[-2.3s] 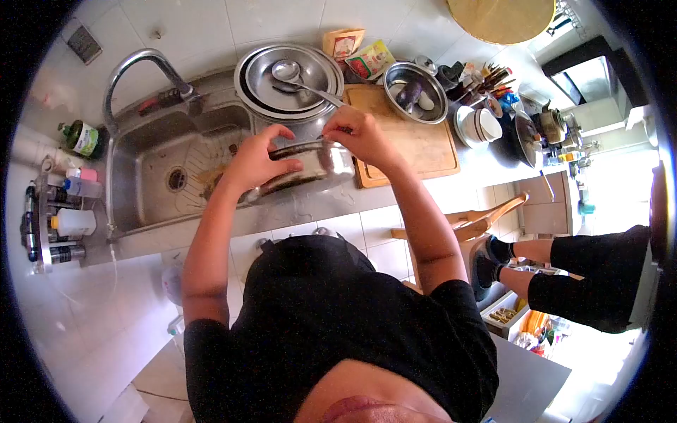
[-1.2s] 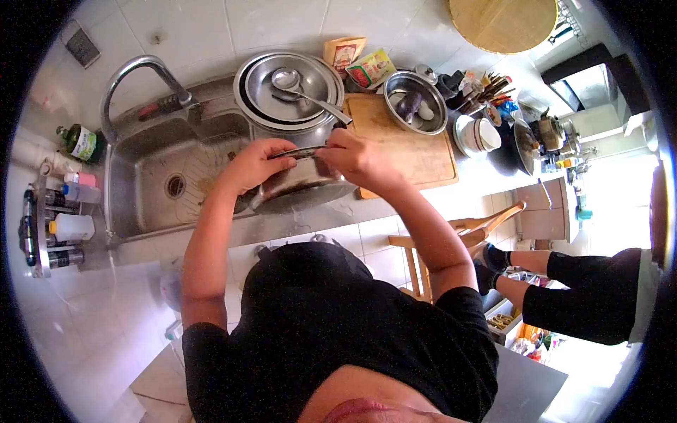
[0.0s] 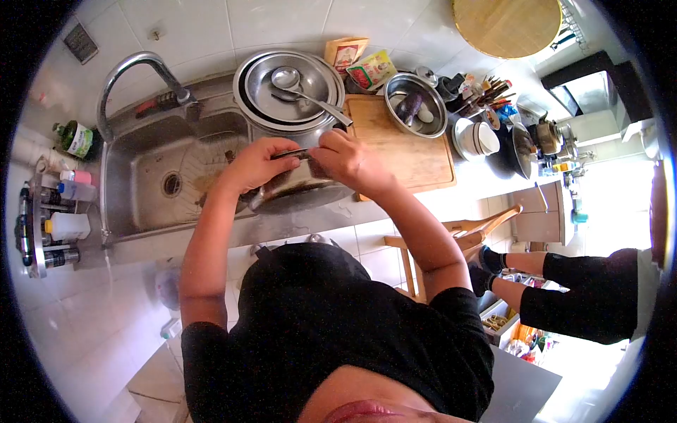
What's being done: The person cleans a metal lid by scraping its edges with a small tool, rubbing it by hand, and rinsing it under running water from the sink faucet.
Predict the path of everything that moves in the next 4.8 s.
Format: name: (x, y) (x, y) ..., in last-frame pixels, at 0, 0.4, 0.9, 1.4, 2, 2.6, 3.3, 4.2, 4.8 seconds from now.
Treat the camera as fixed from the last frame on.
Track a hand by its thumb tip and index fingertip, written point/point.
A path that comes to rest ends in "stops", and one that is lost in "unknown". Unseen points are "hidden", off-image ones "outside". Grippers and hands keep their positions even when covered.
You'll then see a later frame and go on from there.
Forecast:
small thin scraping tool: (306, 154) (304, 155) (326, 150) (322, 154) (322, 153) (321, 155) hidden hidden hidden
left hand: (297, 164)/(301, 156) (294, 164)/(297, 156) (295, 163)/(297, 157) (298, 169)/(299, 161) (298, 169)/(300, 159) (298, 169)/(298, 160) (285, 155)/(295, 159) (288, 136)/(292, 149) (283, 128)/(291, 140)
right hand: (326, 163)/(317, 154) (321, 163)/(316, 155) (329, 152)/(333, 152) (325, 154)/(331, 155) (327, 150)/(332, 151) (323, 151)/(327, 151) (313, 157)/(319, 155) (314, 142)/(318, 144) (300, 135)/(304, 132)

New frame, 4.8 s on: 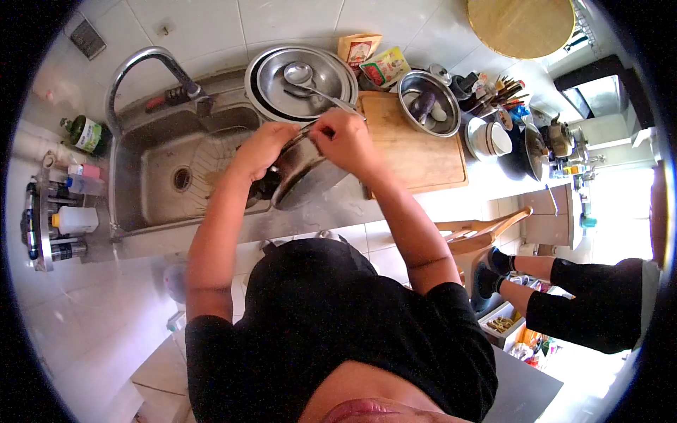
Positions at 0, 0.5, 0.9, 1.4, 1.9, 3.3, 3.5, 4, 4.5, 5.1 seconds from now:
left hand: (296, 125)/(304, 137) (292, 127)/(299, 139) (290, 131)/(295, 143) (300, 131)/(305, 143) (304, 140)/(304, 141) (299, 189)/(293, 147) (300, 188)/(296, 145) stops
right hand: (314, 132)/(317, 129) (316, 131)/(320, 128) (333, 124)/(339, 123) (316, 133)/(321, 130) (330, 133)/(334, 130) (331, 132)/(333, 132) (325, 135)/(329, 134) (324, 135)/(329, 135) (322, 133)/(328, 132) (316, 139)/(319, 140)

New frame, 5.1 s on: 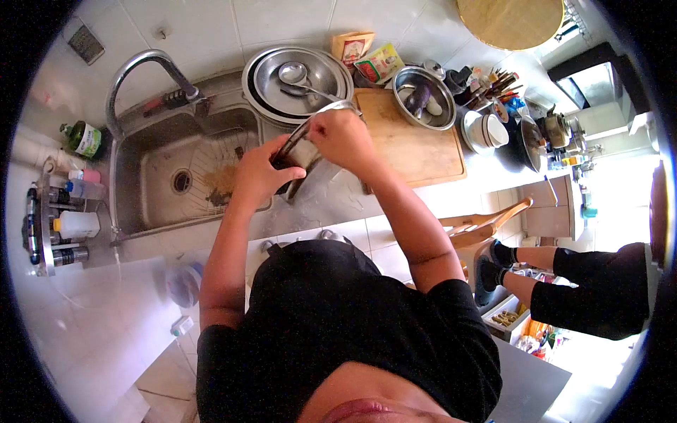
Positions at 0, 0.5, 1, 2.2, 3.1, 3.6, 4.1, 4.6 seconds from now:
round steel pot lid: (309, 152) (312, 149) (312, 149) (314, 160) (320, 164) (312, 164) (313, 159) (318, 165)
small thin scraping tool: hidden hidden hidden hidden (339, 139) (327, 134) (329, 124) hidden
left hand: (302, 176)/(291, 141) (305, 175)/(295, 141) (303, 175)/(294, 142) (304, 185)/(296, 147) (301, 194)/(296, 153) (288, 189)/(278, 151) (283, 186)/(273, 148) (273, 196)/(269, 160)
right hand: (313, 132)/(316, 133) (302, 141)/(306, 138) (304, 138)/(308, 138) (325, 141)/(334, 141) (340, 141)/(346, 138) (328, 135)/(338, 132) (333, 123)/(342, 124) (344, 111)/(345, 114)

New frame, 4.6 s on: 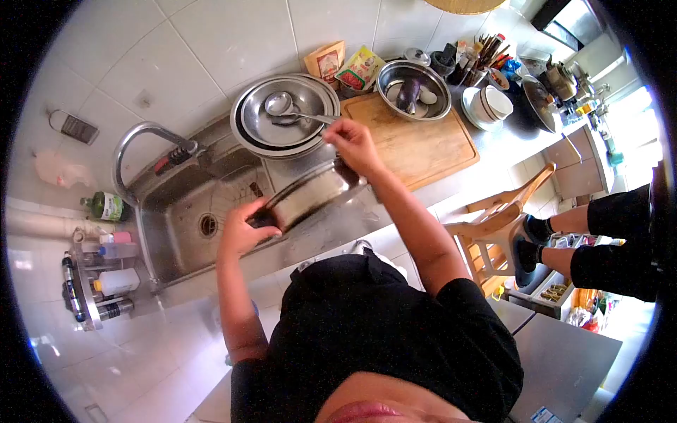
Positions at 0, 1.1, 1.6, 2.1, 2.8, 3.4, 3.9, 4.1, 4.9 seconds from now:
round steel pot lid: (313, 194) (304, 199) (295, 202) (295, 203) (289, 202) (294, 196) stops
small thin scraping tool: hidden (327, 171) (310, 175) hidden hidden (312, 158) (315, 156) (316, 155) hidden
left hand: (277, 232)/(267, 200) (293, 233)/(269, 197) (286, 232)/(264, 197) (292, 230)/(269, 193) (288, 228)/(266, 192) (281, 225)/(259, 195) (284, 225)/(262, 197) (279, 225)/(248, 189) (284, 224)/(262, 197)
right hand: (324, 135)/(327, 137) (337, 173)/(334, 171) (326, 182)/(314, 174) (319, 195)/(314, 187) (309, 194)/(299, 190) (330, 167)/(325, 161) (311, 184)/(297, 173) (326, 164)/(319, 156) (321, 171)/(311, 162)

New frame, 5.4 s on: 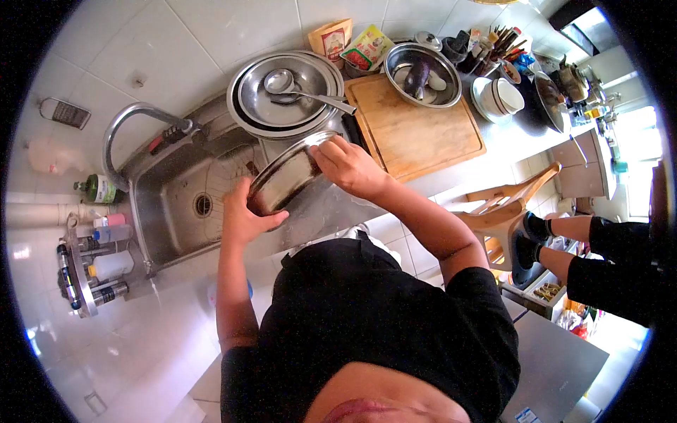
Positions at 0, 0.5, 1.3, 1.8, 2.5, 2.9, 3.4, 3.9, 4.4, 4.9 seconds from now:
left hand: (283, 211)/(258, 184) (283, 212)/(258, 185) (283, 213)/(258, 187) (283, 209)/(257, 185) (283, 208)/(259, 180) (283, 208)/(258, 181) (289, 212)/(265, 185) (294, 213)/(268, 185) stops
right hand: (327, 167)/(317, 152) (326, 165)/(314, 151) (329, 165)/(319, 153) (326, 163)/(316, 151) (326, 162)/(312, 150) (320, 163)/(308, 147) (325, 166)/(311, 151) (332, 155)/(324, 152) (318, 150)/(316, 148) (314, 155)/(312, 151)

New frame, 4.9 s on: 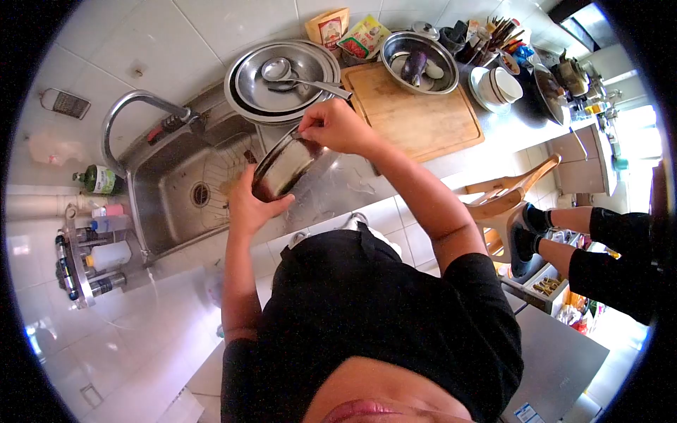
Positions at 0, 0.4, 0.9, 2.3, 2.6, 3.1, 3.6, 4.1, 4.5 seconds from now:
round steel pot lid: (292, 164) (296, 165) (287, 164) (139, 205) (146, 190) (157, 193) (152, 205) (155, 187) (151, 193)
chrome faucet lever: (200, 116) (200, 116) (200, 116) (194, 126) (190, 129) (187, 133) stops
left hand: (291, 196)/(262, 169) (293, 197)/(265, 170) (293, 190)/(264, 170) (143, 211)/(128, 203) (147, 189)/(134, 178) (147, 194)/(142, 180) (142, 204)/(139, 194) (142, 175)/(150, 173) (139, 193)/(146, 197)
right hand: (308, 135)/(306, 131) (308, 132)/(310, 128) (294, 137)/(297, 135) (194, 128)/(193, 125) (192, 135)/(190, 133) (160, 173)/(162, 169) (141, 183)/(145, 187) (160, 170)/(162, 171) (186, 132)/(189, 133)

